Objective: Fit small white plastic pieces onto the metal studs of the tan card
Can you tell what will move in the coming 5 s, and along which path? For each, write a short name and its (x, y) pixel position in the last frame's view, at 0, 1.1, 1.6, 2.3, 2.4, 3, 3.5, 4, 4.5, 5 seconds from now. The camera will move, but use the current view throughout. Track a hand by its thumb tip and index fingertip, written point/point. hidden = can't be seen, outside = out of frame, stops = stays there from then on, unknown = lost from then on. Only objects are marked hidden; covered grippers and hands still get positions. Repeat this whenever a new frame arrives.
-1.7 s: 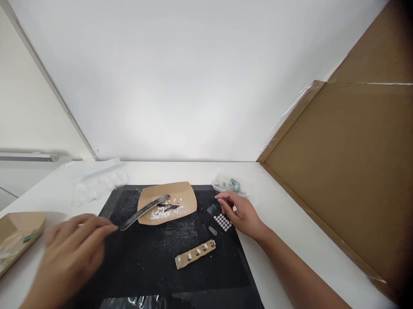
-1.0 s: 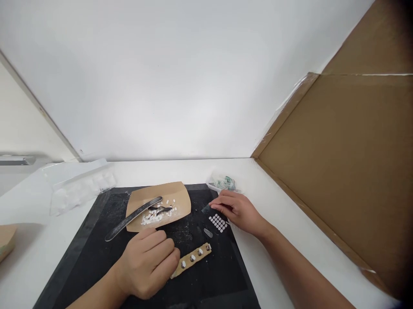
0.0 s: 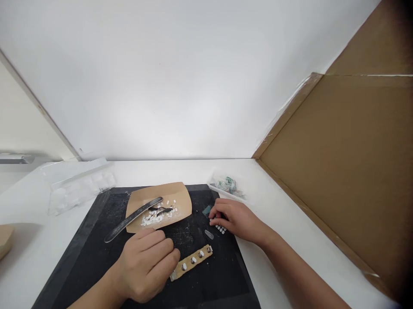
small white plastic dot: (210, 222) hidden (197, 246) (197, 242) (197, 241) (197, 238) (198, 241) (198, 241) (198, 238) (204, 240)
left hand: (171, 256)/(178, 257) (173, 241)/(187, 242) (189, 248)/(199, 244) (191, 249)/(199, 250) (192, 248)/(199, 249) (193, 241)/(195, 241) (193, 239)/(193, 238) stops
right hand: (210, 221)/(212, 221) (207, 214)/(211, 217) (195, 250)/(200, 249) (194, 249)/(199, 247) (194, 248)/(200, 246) (199, 248)/(198, 240) (200, 244)/(197, 238) (200, 245)/(198, 237) (200, 243)/(198, 237) (207, 242)/(208, 242)

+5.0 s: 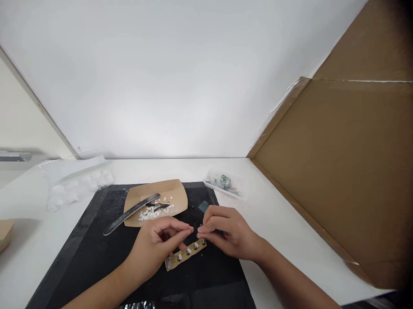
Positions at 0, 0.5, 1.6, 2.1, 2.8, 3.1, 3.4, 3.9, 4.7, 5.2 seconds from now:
small white plastic dot: (198, 232) (207, 242) stops
left hand: (191, 231)/(191, 230) (199, 256)/(199, 241) (196, 260)/(193, 245) (198, 261)/(195, 241) (197, 263)/(194, 241) (195, 259)/(194, 241) (195, 261)/(193, 242) (196, 265)/(193, 243) stops
right hand: (201, 234)/(202, 233) (210, 242)/(210, 244) (209, 240)/(210, 243) (209, 239)/(210, 241) (208, 241)/(211, 244) (208, 242)/(210, 243) (208, 242)/(214, 245) (208, 241)/(213, 243) (207, 244)/(209, 241) (208, 242)/(214, 244)

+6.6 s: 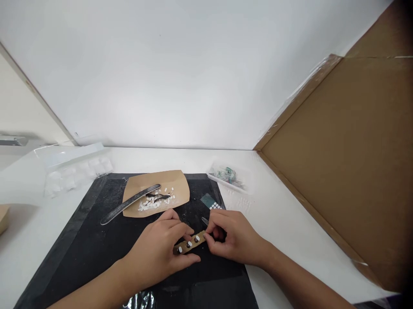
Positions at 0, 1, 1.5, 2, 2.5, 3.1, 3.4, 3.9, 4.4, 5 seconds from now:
long dark nail file: (130, 202) (130, 202) (130, 202) (133, 202) (135, 199) (147, 197) (152, 200) (153, 204) (155, 204) (151, 206)
clear artificial nail tip: (205, 221) (205, 221) (205, 221) (204, 217) (211, 207) (209, 212) (197, 207) (176, 193) (178, 189) (167, 194)
left hand: (196, 259)/(193, 239) (176, 221)/(190, 213) (161, 200)/(161, 177) (153, 194)/(146, 194) (148, 195)/(143, 198) (152, 190)/(153, 189) (163, 194)/(165, 199) (168, 199)/(174, 199) (165, 196)/(168, 211) (162, 197)/(169, 202)
right hand: (210, 235)/(212, 237) (224, 204)/(206, 201) (210, 225)/(203, 219) (209, 216)/(205, 216) (214, 208)/(210, 205) (213, 209)/(207, 209) (199, 205)/(198, 209) (180, 192)/(179, 195) (181, 191)/(177, 188) (173, 191)/(176, 202)

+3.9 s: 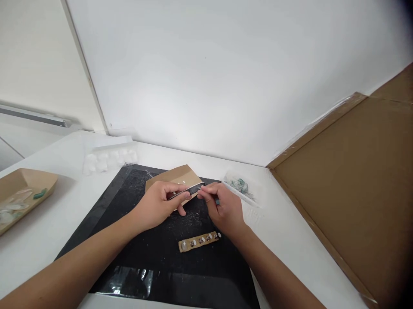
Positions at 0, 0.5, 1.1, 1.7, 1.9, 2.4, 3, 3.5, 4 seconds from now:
clear artificial nail tip: (199, 190) (201, 187) (191, 190) (189, 190) (198, 184) (204, 185) (216, 179) (212, 181) (208, 185)
tan paper tray of white scraps: (174, 187) (174, 187) (174, 187) (174, 187) (174, 187) (174, 187) (179, 187) (186, 196) (187, 197)
left hand: (193, 193)/(194, 196) (190, 191)/(190, 204) (188, 191)/(192, 197) (186, 189)/(185, 203) (187, 190)/(191, 193) (187, 194)/(191, 192) (183, 204)/(179, 210) (189, 199)/(202, 186) (186, 194)/(186, 180)
right hand: (203, 190)/(202, 192) (203, 189)/(200, 186) (197, 188)/(198, 198) (194, 186)/(198, 197) (200, 184)/(201, 190) (205, 185)/(205, 188) (218, 179)/(218, 181) (215, 180)/(215, 182) (211, 184)/(212, 189)

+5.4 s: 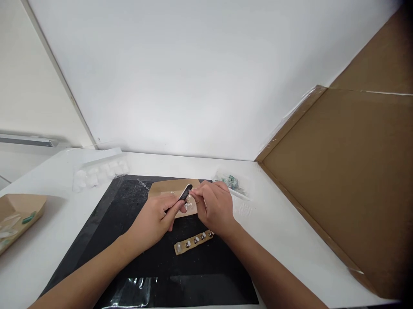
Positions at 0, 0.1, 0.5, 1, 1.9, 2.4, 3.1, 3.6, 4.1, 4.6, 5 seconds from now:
long dark nail file: (172, 206) (172, 206) (170, 204) (161, 194) (161, 196) (163, 197) (175, 206) stops
clear artificial nail tip: (190, 192) (189, 194) (199, 185) (207, 180) (212, 184) (210, 183) (195, 194) (193, 190) (192, 192) (192, 192) (187, 193)
left hand: (183, 201)/(184, 214) (183, 201)/(183, 214) (180, 199)/(183, 203) (171, 193)/(173, 181) (171, 195)/(175, 185) (172, 192)/(176, 180) (187, 204)/(190, 198) (186, 204)/(189, 201) (185, 202)/(188, 202) (185, 203)/(188, 208) (184, 201)/(183, 217)
right hand: (193, 192)/(195, 201) (193, 193)/(194, 201) (200, 186)/(201, 190) (208, 182)/(206, 177) (212, 190)/(212, 185) (212, 187)/(211, 188) (197, 193)/(198, 198) (195, 191)/(198, 202) stops

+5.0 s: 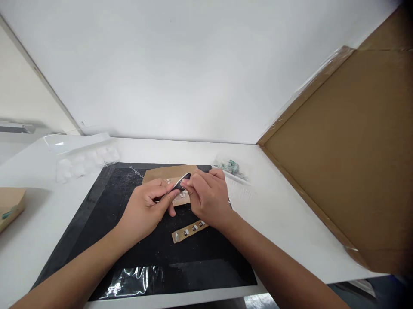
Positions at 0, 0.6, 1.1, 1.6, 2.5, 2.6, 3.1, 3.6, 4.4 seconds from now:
long dark nail file: (168, 194) (170, 191) (171, 192) (168, 191) (155, 180) (155, 180) (156, 182) (155, 188) (148, 183)
clear artificial nail tip: (183, 181) (187, 175) (183, 182) (185, 182) (204, 171) (204, 171) (203, 179) (210, 182) hidden
left hand: (180, 190)/(179, 206) (180, 189)/(177, 208) (180, 191)/(177, 209) (179, 188)/(182, 194) (163, 182)/(170, 174) (163, 182)/(169, 175) (165, 184)/(171, 179) (170, 189)/(175, 186) (182, 203)/(199, 181)
right hand: (188, 178)/(194, 191) (191, 175)/(195, 187) (190, 177)/(195, 190) (190, 177)/(194, 189) (210, 174)/(203, 173) (210, 173)/(203, 173) (201, 177)/(207, 181) (206, 170)/(203, 175) (198, 183)/(185, 167)

